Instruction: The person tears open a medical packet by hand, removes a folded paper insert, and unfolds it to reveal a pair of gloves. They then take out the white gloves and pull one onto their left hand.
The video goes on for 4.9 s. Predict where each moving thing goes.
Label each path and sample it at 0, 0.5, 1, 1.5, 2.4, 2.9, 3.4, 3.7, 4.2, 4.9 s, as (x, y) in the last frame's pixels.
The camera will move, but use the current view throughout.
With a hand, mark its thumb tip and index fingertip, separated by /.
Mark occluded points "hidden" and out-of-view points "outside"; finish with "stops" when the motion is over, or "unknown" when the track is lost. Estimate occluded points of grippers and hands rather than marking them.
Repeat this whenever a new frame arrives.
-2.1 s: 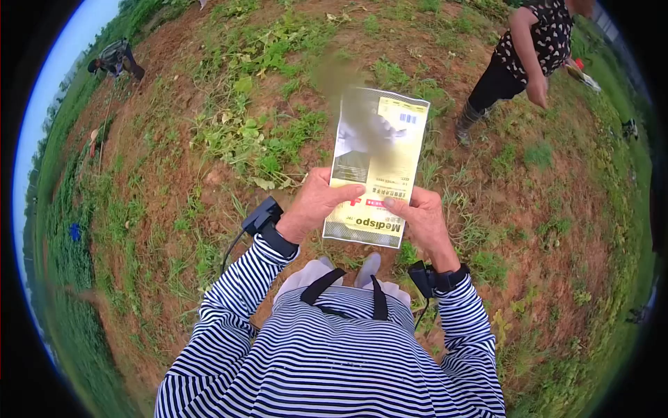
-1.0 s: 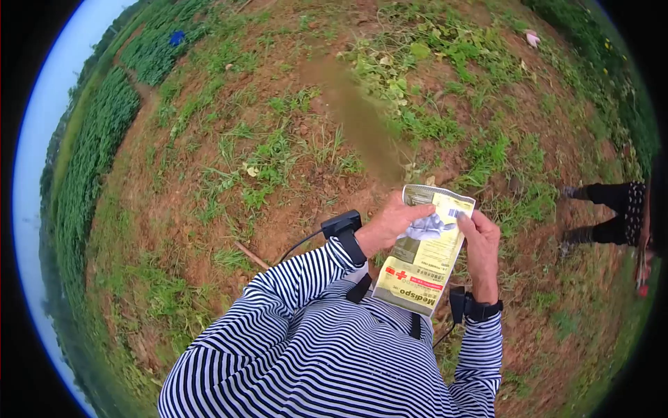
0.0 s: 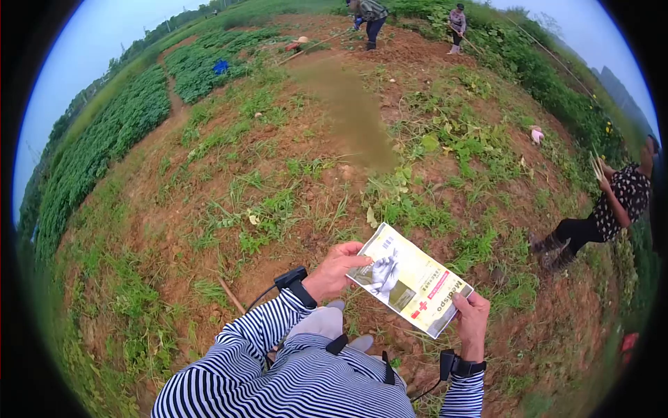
yellow Medispo glove packet: (409, 280) (422, 278) (418, 287) (406, 300) (412, 315) (409, 324) (407, 335) (405, 345) (401, 338) (410, 327)
left hand: (370, 259)/(377, 250) (390, 267)/(397, 255) (383, 273)/(392, 263) (405, 295)/(415, 289) (427, 282)/(433, 279) (432, 284)/(434, 284) (432, 297)/(434, 298) (425, 302)/(431, 301) (428, 296)/(429, 302) (421, 293)/(424, 298)
right hand: (457, 295)/(453, 291) (451, 305)/(446, 303) (469, 300)/(462, 298) (457, 289)/(449, 291) (456, 284)/(454, 281) (441, 295)/(441, 296) (435, 314)/(440, 311) (430, 326)/(436, 318) (414, 328)/(420, 325) (427, 316)/(434, 320)

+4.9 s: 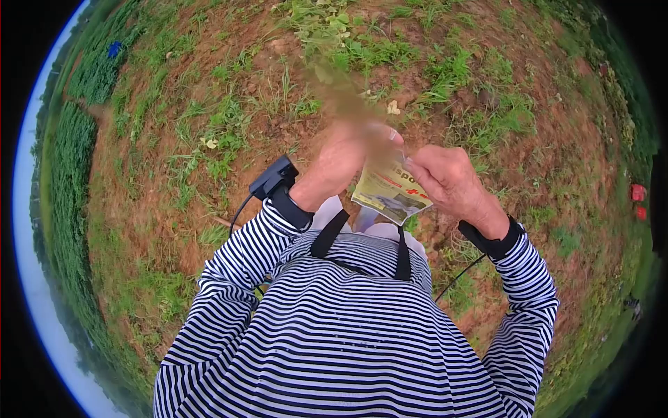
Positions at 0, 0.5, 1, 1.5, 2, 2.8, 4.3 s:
yellow Medispo glove packet: (391, 188) (385, 200) (391, 202) (395, 182) (398, 169) (405, 159) (349, 99)
left hand: (387, 134)/(396, 139) (393, 152)/(398, 151) (388, 147)/(391, 145) (395, 147)/(396, 144) (402, 175)/(406, 167) (366, 150)/(369, 145) (363, 116)/(376, 107)
right hand: (410, 165)/(422, 168) (402, 172)/(412, 170) (395, 172)/(404, 166) (413, 152)/(411, 153) (417, 153)/(418, 166) (465, 155)/(466, 163) (362, 151)/(372, 112)

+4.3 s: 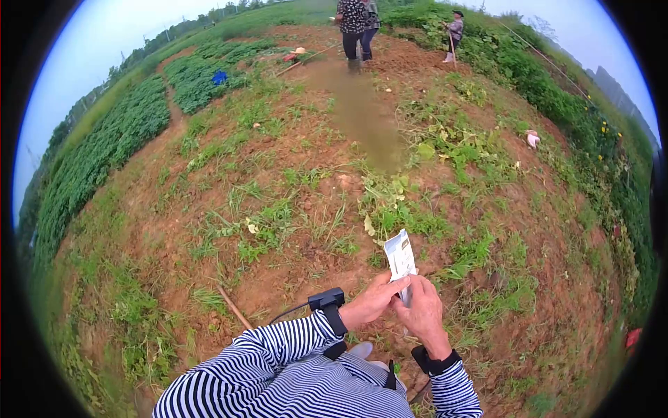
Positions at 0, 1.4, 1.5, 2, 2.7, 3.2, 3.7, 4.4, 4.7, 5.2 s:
yellow Medispo glove packet: (401, 263) (412, 280) (414, 282) (414, 288) (397, 288) (360, 304) (375, 312) (394, 303) (405, 305) (435, 314)
white paper glove wrapper: hidden (424, 253) (426, 256) (426, 271) (405, 270) (376, 275) (387, 285) (397, 284) (391, 284) (355, 253)
left hand: (406, 277)/(414, 274) (404, 260)/(415, 258) (404, 263)/(414, 260) (375, 261)/(386, 259) (384, 259)/(381, 239) (384, 268)/(387, 270) (388, 286)/(395, 279) (394, 289)/(404, 278) (386, 271)/(395, 259) (336, 233)/(348, 228)
right hand: (396, 298)/(411, 276) (434, 268)/(426, 270) (440, 270)/(431, 273) (449, 279)/(441, 277) (422, 283)/(422, 280) (382, 289)/(386, 284) (395, 296)/(396, 294) (408, 289)/(414, 282) (431, 293)/(428, 297) (454, 300)/(451, 297)

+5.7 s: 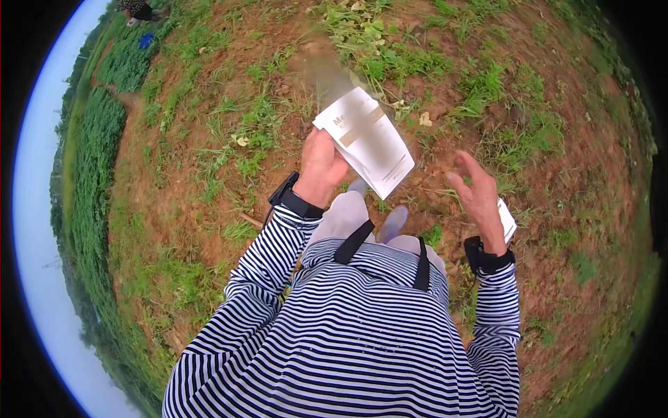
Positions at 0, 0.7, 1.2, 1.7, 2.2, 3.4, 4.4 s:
white paper glove wrapper: (364, 142) (409, 159) (409, 164) (402, 162) (393, 178) (384, 165) (359, 206)
white latex glove: hidden hidden hidden hidden (431, 144) (439, 177) (426, 146)
left hand: (341, 117)/(348, 106) (376, 135)/(381, 127) (368, 124)/(383, 123) (376, 142)/(394, 143) (379, 145)/(400, 149) (343, 148)/(328, 108) (369, 158)/(373, 166)
right hand: (448, 177)/(459, 152) (456, 146)/(444, 145) (459, 150)/(450, 147) (445, 149)/(438, 147) (424, 166)/(420, 163) (463, 168)/(463, 147) (436, 130)/(430, 127)

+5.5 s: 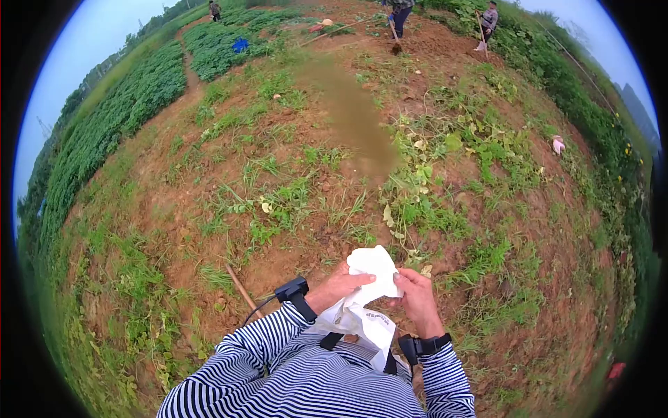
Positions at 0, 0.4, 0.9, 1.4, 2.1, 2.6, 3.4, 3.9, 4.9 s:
white paper glove wrapper: (360, 322) (394, 325) (401, 327) (389, 343) (399, 331) (411, 331) (414, 332) (402, 325) (393, 338)
white latex glove: (374, 272) (425, 268) (433, 275) (399, 296) (424, 286) (448, 286) (428, 280) (423, 284) (408, 310)
left hand: (374, 271)/(381, 262) (402, 267)/(408, 271) (408, 277)/(413, 270) (406, 291)/(412, 280) (404, 281)/(408, 284) (420, 278)/(421, 288) (424, 279)/(430, 276) (392, 275)/(399, 271) (400, 307)/(407, 300)
right hand: (399, 275)/(392, 272) (460, 272)/(455, 268) (465, 281)/(467, 276) (427, 276)/(426, 264) (452, 276)/(446, 284) (477, 274)/(474, 282) (437, 288)/(431, 286) (448, 285)/(447, 288) (413, 299)/(409, 301)

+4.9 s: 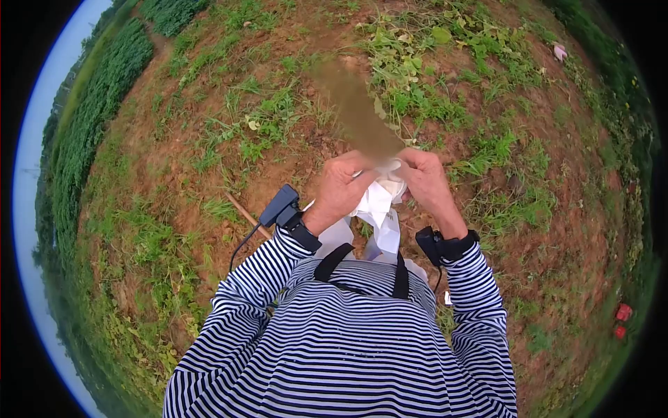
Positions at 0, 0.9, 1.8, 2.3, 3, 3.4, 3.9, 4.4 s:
white paper glove wrapper: (374, 214) (372, 218) (340, 234) (329, 242) (297, 230) (352, 236) (360, 235) (367, 228)
white latex glove: (387, 178) (375, 170) (349, 168) (366, 168) (352, 162) (354, 181) (353, 196) (364, 178)
left hand: (376, 173)/(383, 163) (364, 168)/(369, 162) (317, 168)/(323, 164) (332, 186)/(333, 179) (288, 168)/(287, 161) (362, 190)/(351, 182) (348, 178)/(349, 177) (373, 179)/(374, 176)
right hand: (393, 164)/(389, 168) (391, 172)/(384, 156) (383, 147)/(381, 152) (392, 127)/(391, 133) (369, 134)/(373, 136) (352, 171)/(350, 173) (358, 188)/(353, 186) (373, 164)/(369, 167)

